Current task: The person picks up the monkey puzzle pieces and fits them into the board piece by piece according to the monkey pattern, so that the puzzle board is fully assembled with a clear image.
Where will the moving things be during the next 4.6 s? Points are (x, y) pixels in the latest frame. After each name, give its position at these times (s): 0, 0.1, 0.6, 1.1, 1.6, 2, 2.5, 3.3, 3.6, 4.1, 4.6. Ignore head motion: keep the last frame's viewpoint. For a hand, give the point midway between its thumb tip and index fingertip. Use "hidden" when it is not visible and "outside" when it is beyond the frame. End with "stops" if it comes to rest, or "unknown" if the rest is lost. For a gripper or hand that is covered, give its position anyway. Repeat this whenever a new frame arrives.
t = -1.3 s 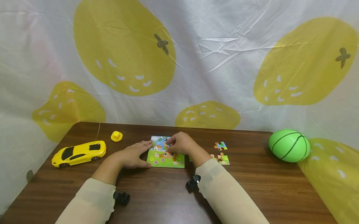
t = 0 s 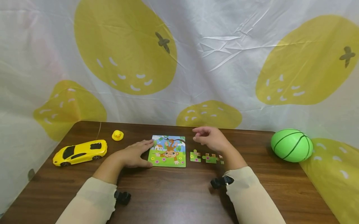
puzzle piece with blue sky and green tree: hidden hidden (222, 146) (222, 146) (222, 146) (223, 145) (224, 143) (201, 142) (188, 142) (177, 144) (177, 147)

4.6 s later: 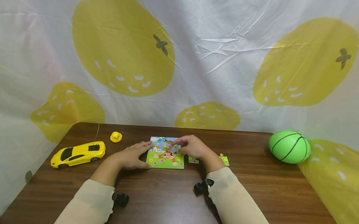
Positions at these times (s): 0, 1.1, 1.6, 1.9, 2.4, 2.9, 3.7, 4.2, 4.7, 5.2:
green corner puzzle piece with yellow and pink flowers: (193, 160) (193, 160) (193, 160) (193, 160) (193, 160) (193, 160) (193, 158) (194, 158) (185, 153) (161, 157)
right hand: (177, 147) (177, 150) (177, 150) (179, 147) (190, 148) (196, 150) (196, 155) (197, 155) (188, 151) (166, 153)

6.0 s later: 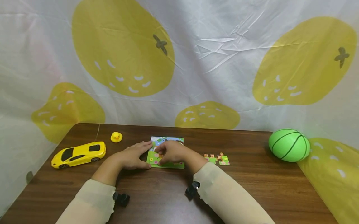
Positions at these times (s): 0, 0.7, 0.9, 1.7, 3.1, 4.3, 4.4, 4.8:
right hand: (160, 156) (159, 155) (159, 156) (160, 153) (209, 145) (210, 156) stops

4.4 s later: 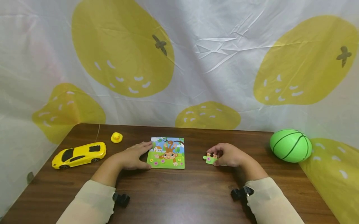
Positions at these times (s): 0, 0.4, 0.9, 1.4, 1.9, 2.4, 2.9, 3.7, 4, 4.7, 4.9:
green edge puzzle piece with pink flower: (210, 159) (211, 157) (197, 153) (171, 155) (165, 159) (164, 160) stops
right hand: (211, 156) (211, 154) (198, 147) (175, 151) (167, 153) (167, 155) (168, 158) (171, 153) (185, 148) (220, 146) (222, 149)

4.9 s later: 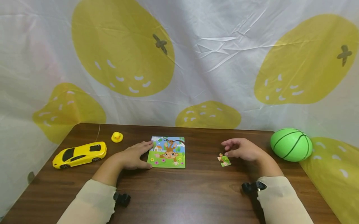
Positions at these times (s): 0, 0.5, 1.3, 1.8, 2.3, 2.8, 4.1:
green corner puzzle piece with monkey paw: (224, 161) (224, 160) (222, 158) (205, 154) (186, 155) (177, 158) (178, 160)
right hand: (223, 148) (223, 154) (219, 155) (205, 148) (188, 149) (180, 152) (179, 155)

